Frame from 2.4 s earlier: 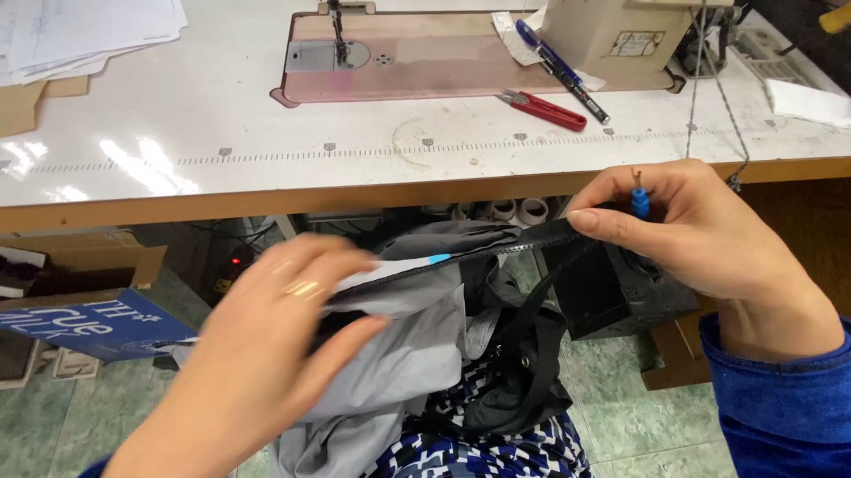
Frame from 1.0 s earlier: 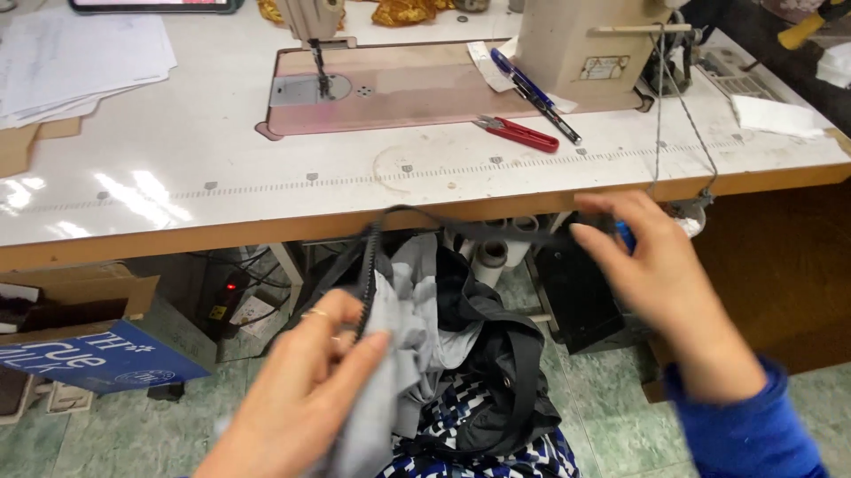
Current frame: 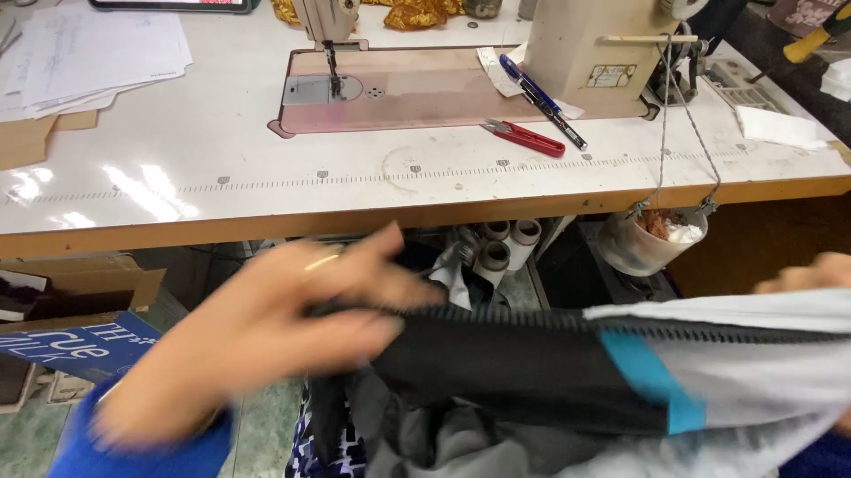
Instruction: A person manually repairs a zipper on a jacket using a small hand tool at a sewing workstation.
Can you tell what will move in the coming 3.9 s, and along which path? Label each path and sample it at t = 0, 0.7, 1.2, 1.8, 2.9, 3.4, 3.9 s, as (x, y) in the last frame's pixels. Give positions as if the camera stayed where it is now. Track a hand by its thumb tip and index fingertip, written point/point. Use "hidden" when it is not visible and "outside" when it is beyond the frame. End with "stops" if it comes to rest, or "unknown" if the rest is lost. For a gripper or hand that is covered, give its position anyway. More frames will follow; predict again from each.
black and grey jacket: (558, 392) (409, 399) (404, 401) (406, 403) (411, 405) (432, 400) (439, 401)
blue seam ripper: hidden (485, 328) (503, 333) (516, 325) (497, 373) (529, 371) (549, 347)
left hand: (386, 333)/(428, 301) (334, 354)/(284, 392) (386, 345)/(367, 383) (363, 378)/(384, 362) (391, 346)/(403, 326) (446, 373)/(452, 357) (479, 338)/(464, 353)
right hand: (848, 397)/(847, 305) (433, 336)/(433, 346) (445, 330)/(456, 362) (463, 320)/(470, 353) (434, 366)/(421, 362) (469, 362)/(460, 355) (487, 338)/(485, 335)

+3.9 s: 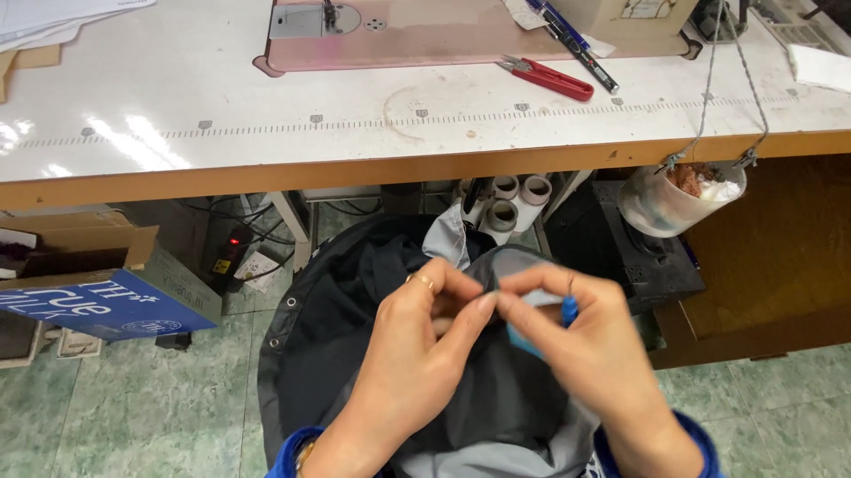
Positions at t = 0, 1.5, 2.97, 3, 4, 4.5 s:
black and grey jacket: (445, 365) (427, 374) (432, 375) (431, 375) (439, 375) (443, 374)
blue seam ripper: (569, 309) (561, 301) (522, 295) (515, 276) (490, 301) (479, 301)
left hand: (491, 299)/(474, 315) (324, 241)/(334, 231) (456, 292)/(446, 316) (454, 289)/(446, 313) (451, 287)/(460, 298) (453, 290)/(460, 304)
right hand: (499, 299)/(497, 295) (511, 298)/(501, 296) (504, 293)/(477, 283) (516, 288)/(477, 271) (489, 316)/(466, 285) (490, 311)/(470, 289)

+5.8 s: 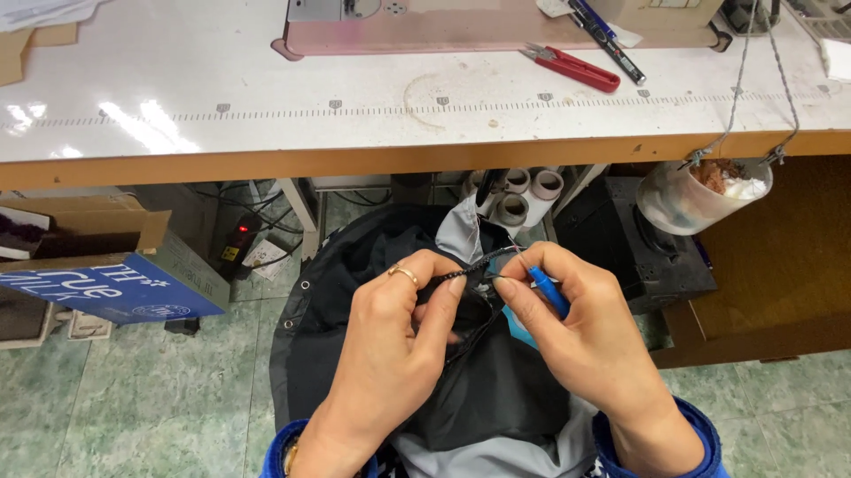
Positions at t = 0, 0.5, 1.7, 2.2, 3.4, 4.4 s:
black and grey jacket: (459, 365) (460, 358) (465, 363) (474, 355) (471, 355) (519, 337)
blue seam ripper: (547, 288) hidden (556, 246) (583, 208) (593, 209) (455, 258)
left hand: (459, 281)/(460, 298) (473, 270)/(464, 287) (492, 294)/(488, 296) (479, 312)/(462, 336) (483, 256)/(449, 281) outside/(850, 421)
right hand: (502, 283)/(508, 294) (541, 260)/(514, 274) (527, 223)/(525, 255) (558, 209)/(556, 223) (544, 206)/(505, 185) (721, 120)/(708, 133)

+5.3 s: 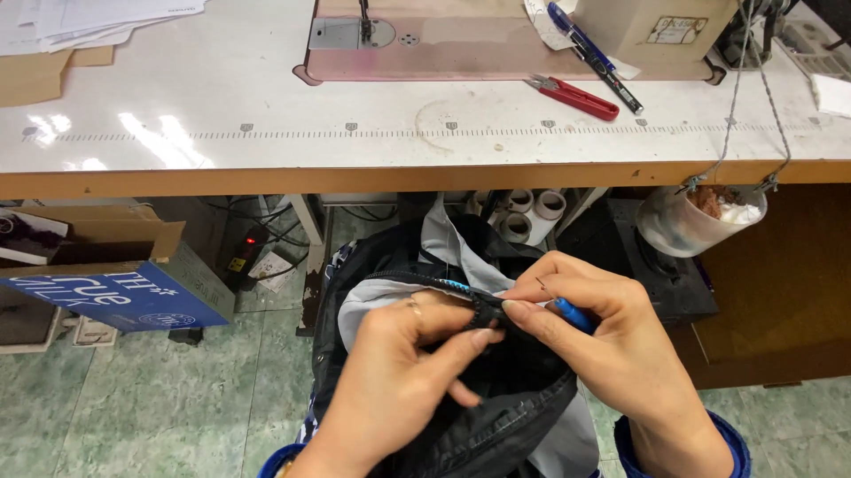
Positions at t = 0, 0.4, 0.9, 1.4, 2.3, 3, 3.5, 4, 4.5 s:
black and grey jacket: (472, 365) (461, 368) (459, 364) (461, 363) (457, 364) (459, 372) (459, 365) (460, 361) (491, 364)
blue seam ripper: (569, 312) (560, 311) (482, 311) (499, 307) (514, 318) (518, 321) (511, 317) (546, 304) (575, 322)
left hand: (492, 341)/(505, 329) (480, 309)/(472, 330) (462, 289)/(458, 313) (462, 287)/(470, 303) (456, 289)/(465, 308) (455, 299)/(453, 316) (452, 295)/(455, 326) (456, 292)/(450, 314) (496, 308)/(486, 315)
right hand: (510, 309)/(501, 315) (503, 303)/(492, 309) (498, 324)/(460, 286) (501, 316)/(471, 279) (491, 317)/(467, 288) (491, 323)/(468, 298) (493, 320)/(477, 306) (505, 298)/(486, 278) (518, 307)/(522, 317)

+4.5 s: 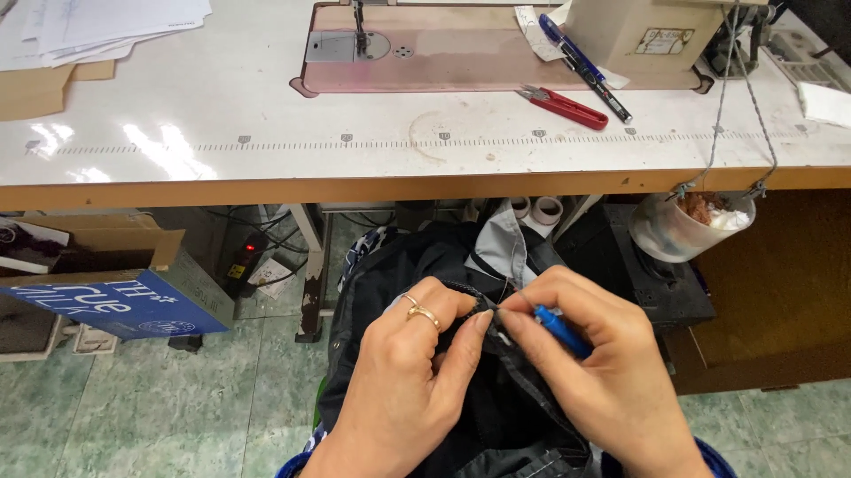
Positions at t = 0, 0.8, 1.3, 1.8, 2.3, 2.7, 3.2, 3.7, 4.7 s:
black and grey jacket: (479, 372) (488, 368) (478, 371) (482, 372) (488, 373) (486, 369) (478, 368) (461, 369) (465, 370)
blue seam ripper: (560, 331) (520, 337) (515, 328) (508, 326) (501, 318) (499, 313) (497, 314) (551, 344) (550, 303)
left hand: (483, 318)/(474, 325) (488, 307)/(478, 326) (476, 305)/(481, 319) (479, 312)/(480, 319) (476, 311)/(477, 318) (473, 305)/(474, 322) (472, 306)/(475, 322) (458, 294)/(461, 314) (466, 319)/(469, 318)
right hand: (505, 317)/(509, 325) (526, 352)/(492, 307) (518, 344)/(495, 292) (517, 339)/(491, 293) (512, 334)/(488, 300) (512, 327)/(487, 309) (508, 328)/(489, 311) (501, 341)/(485, 304) (505, 293)/(513, 302)

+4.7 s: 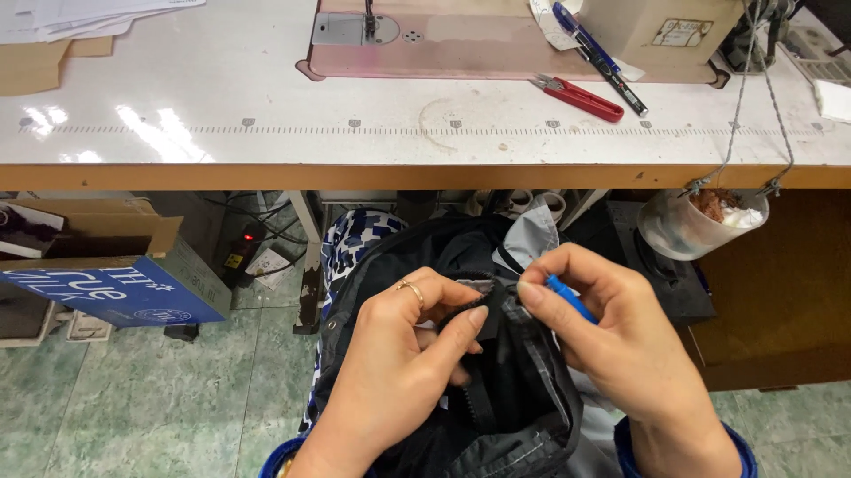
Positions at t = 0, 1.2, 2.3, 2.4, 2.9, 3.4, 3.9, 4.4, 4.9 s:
black and grey jacket: (479, 365) (477, 364) (474, 360) (473, 360) (479, 363) (477, 367) (482, 365) (497, 368) (481, 367)
blue seam ripper: (569, 297) (555, 287) (510, 304) (509, 303) (499, 307) (496, 307) (502, 307) (539, 322) (559, 277)
left hand: (482, 313)/(484, 312) (476, 286)/(465, 302) (473, 289)/(478, 294) (471, 288)/(477, 294) (469, 294)/(474, 295) (469, 292)/(473, 298) (471, 294)/(476, 294) (481, 306)/(475, 296) (448, 290)/(463, 252)
right hand: (522, 286)/(530, 296) (513, 276)/(507, 269) (512, 322)/(485, 275) (512, 320)/(485, 274) (508, 324)/(480, 287) (505, 320)/(480, 293) (508, 324)/(482, 293) (496, 305)/(484, 307) (530, 275)/(519, 301)

